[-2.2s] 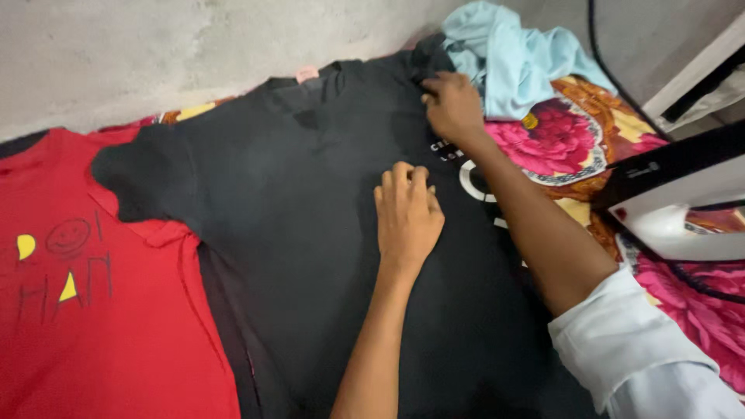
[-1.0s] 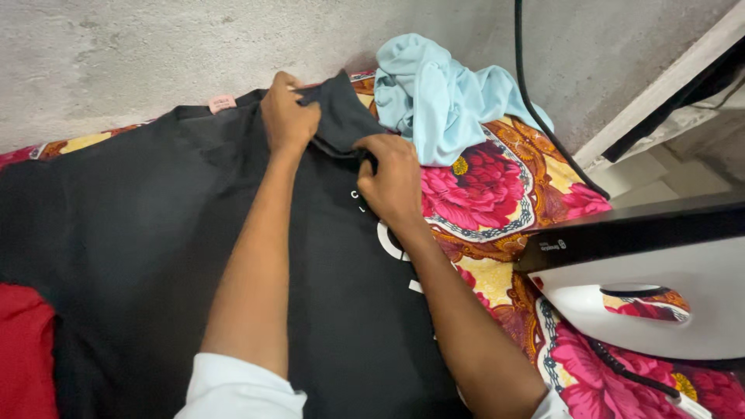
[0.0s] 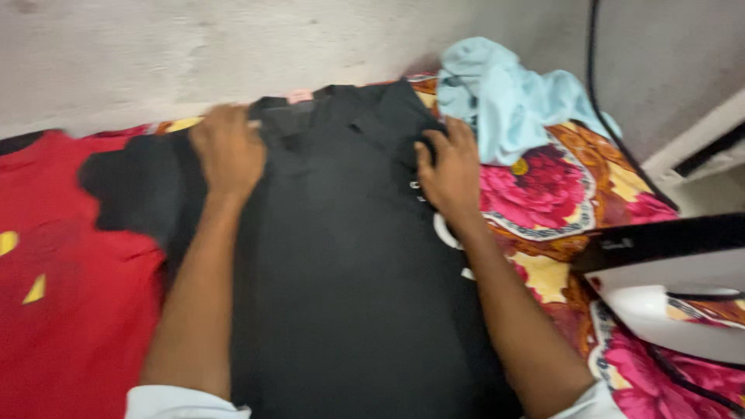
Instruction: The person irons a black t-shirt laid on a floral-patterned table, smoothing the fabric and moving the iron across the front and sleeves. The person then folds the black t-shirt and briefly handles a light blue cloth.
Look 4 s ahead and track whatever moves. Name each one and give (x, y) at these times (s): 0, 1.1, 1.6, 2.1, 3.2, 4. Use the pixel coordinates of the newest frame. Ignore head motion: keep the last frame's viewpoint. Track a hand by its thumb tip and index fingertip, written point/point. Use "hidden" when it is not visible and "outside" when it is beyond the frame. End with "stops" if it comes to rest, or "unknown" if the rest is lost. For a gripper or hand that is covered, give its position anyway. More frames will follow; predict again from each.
black t-shirt with white lettering: (338, 268) (342, 269) (346, 270) (347, 268) (357, 253) outside
left hand: (252, 128)/(244, 109) (183, 168)/(163, 156) (175, 161)/(158, 153) (247, 170)/(229, 148) (231, 128)/(228, 125) unknown
right hand: (418, 146)/(428, 134) (431, 145)/(438, 134) (432, 144)/(439, 134) (431, 144)/(438, 135) (423, 107)/(429, 91) outside

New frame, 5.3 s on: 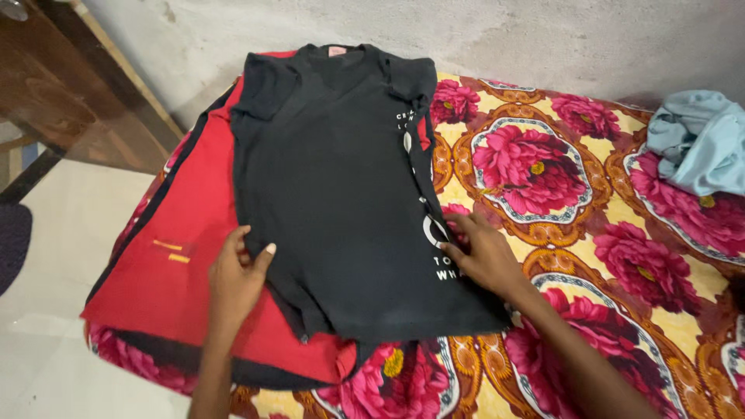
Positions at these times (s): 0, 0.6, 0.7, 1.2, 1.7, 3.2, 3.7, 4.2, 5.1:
black t-shirt with white lettering: (343, 196) (342, 202) (334, 202) (299, 171) (314, 209) (334, 172) (330, 183) (335, 185) (342, 187)
left hand: (270, 250)/(246, 229) (249, 287)/(232, 268) (196, 274)/(184, 261) (52, 200)/(31, 189) (127, 297)/(118, 287) (276, 137)/(271, 130) (238, 148)/(226, 130) (248, 149)/(241, 129) (277, 93)/(253, 72)
right hand: (443, 246)/(446, 216) (459, 265)/(449, 245) (457, 261)/(446, 247) (398, 282)/(390, 258) (409, 364)/(395, 334) (250, 82)/(243, 78) (271, 47)/(269, 42) (301, 61)/(291, 53) (304, 71)/(302, 60)

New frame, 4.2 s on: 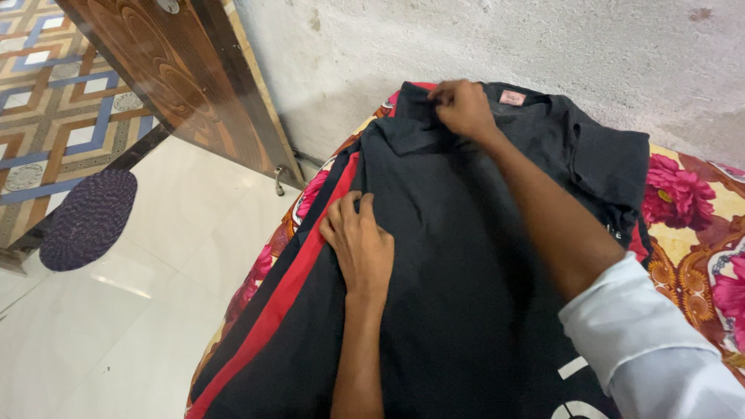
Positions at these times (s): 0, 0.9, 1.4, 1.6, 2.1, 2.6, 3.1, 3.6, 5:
black t-shirt with white lettering: (460, 279) (460, 273) (469, 277) (475, 275) (478, 296) (467, 291) (453, 272) (439, 269) (427, 258)
left hand: (369, 221)/(366, 195) (412, 148)/(391, 119) (414, 133)/(377, 99) (411, 125)/(389, 102) (405, 139)/(373, 116) (400, 158)/(379, 137) (605, 264)/(608, 232) (602, 218)/(580, 189) (618, 206)/(610, 187)
right hand: (445, 107)/(433, 95) (441, 117)/(441, 101) (434, 57)/(445, 31) (428, 86)/(441, 50) (440, 142)/(436, 121) (478, 154)/(472, 128) (652, 236)/(658, 212) (633, 233)/(644, 202) (655, 147)/(659, 140)

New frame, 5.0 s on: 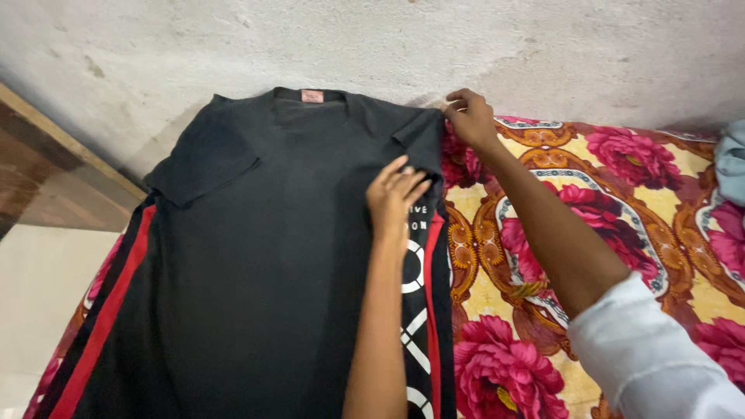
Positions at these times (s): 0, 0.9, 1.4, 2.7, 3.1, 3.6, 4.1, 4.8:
black t-shirt with white lettering: (274, 274) (262, 298) (269, 270) (263, 372) (265, 383) (428, 212) stops
light blue cloth: (732, 163) (732, 163) (732, 163) (732, 163) (732, 163) (732, 163) outside (711, 217)
left hand: (413, 173)/(408, 156) (411, 194)/(400, 170) (393, 130)/(385, 114) outside outside (555, 331)/(551, 319) (554, 329)/(549, 318) (684, 221)/(636, 190)
right hand: (447, 107)/(449, 100) (441, 197)/(434, 178) (442, 209)/(438, 187) (448, 288)/(411, 266) (455, 283)/(422, 261) (665, 266)/(681, 236) (732, 261)/outside (679, 275)/(675, 257)

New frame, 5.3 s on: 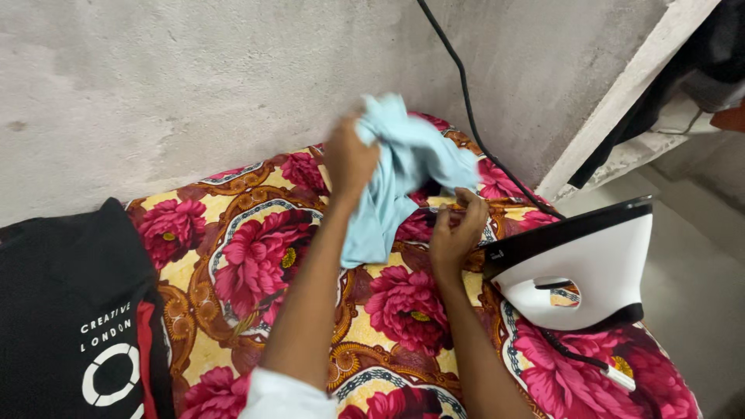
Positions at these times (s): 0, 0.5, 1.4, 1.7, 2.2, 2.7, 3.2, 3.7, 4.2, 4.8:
light blue cloth: (396, 169) (327, 243) (313, 241) (314, 243) (307, 247) (312, 269) (296, 291) (294, 282) (294, 287) (300, 293)
left hand: (381, 140)/(361, 116) (283, 270)/(250, 239) (362, 243)/(360, 209) (344, 238)/(341, 207) (337, 242)/(338, 212) (286, 307)/(296, 277) (246, 294)/(252, 282) (249, 287)/(251, 281) (248, 291)/(251, 284) (256, 295)/(252, 288)
right hand: (442, 209)/(454, 190) (408, 228)/(409, 210) (394, 163)/(393, 145) (412, 140)/(421, 124) (369, 220)/(368, 197) (358, 301)/(345, 272) (276, 359)/(280, 319) (272, 354)/(280, 316) (286, 349)/(287, 311) (318, 313)/(318, 282)

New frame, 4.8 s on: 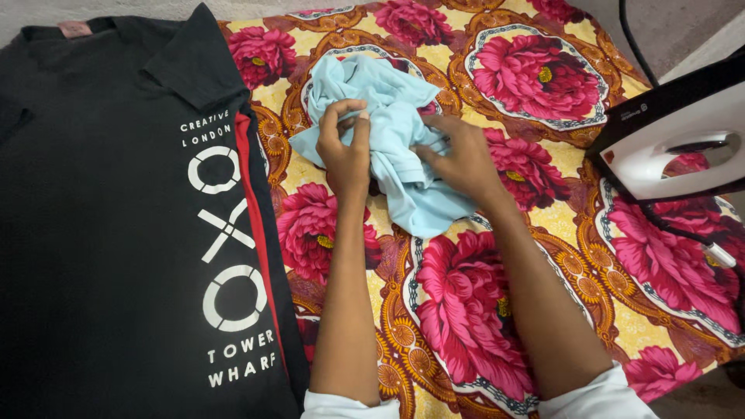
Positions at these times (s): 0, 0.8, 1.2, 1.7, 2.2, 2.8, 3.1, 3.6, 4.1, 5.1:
light blue cloth: (387, 137) (389, 139) (389, 140) (387, 141) (384, 139) (387, 145) (389, 151) (399, 170) (399, 154) (409, 144)
left hand: (363, 115)/(360, 108) (363, 117)/(360, 109) (361, 119)/(358, 110) (362, 119)/(359, 110) (351, 116)/(309, 103) (315, 109)/(321, 108) (328, 103)/(321, 90) (357, 141)/(365, 109) (296, 113)/(314, 101) (372, 70)/(374, 22)
right hand: (416, 149)/(423, 118) (420, 150)/(431, 130) (424, 143)/(435, 123) (408, 134)/(430, 149) (414, 148)/(428, 138) (431, 162)/(414, 161) (407, 164)/(396, 178) (417, 140)/(441, 72) (474, 94)/(486, 68) (425, 128)/(413, 98)

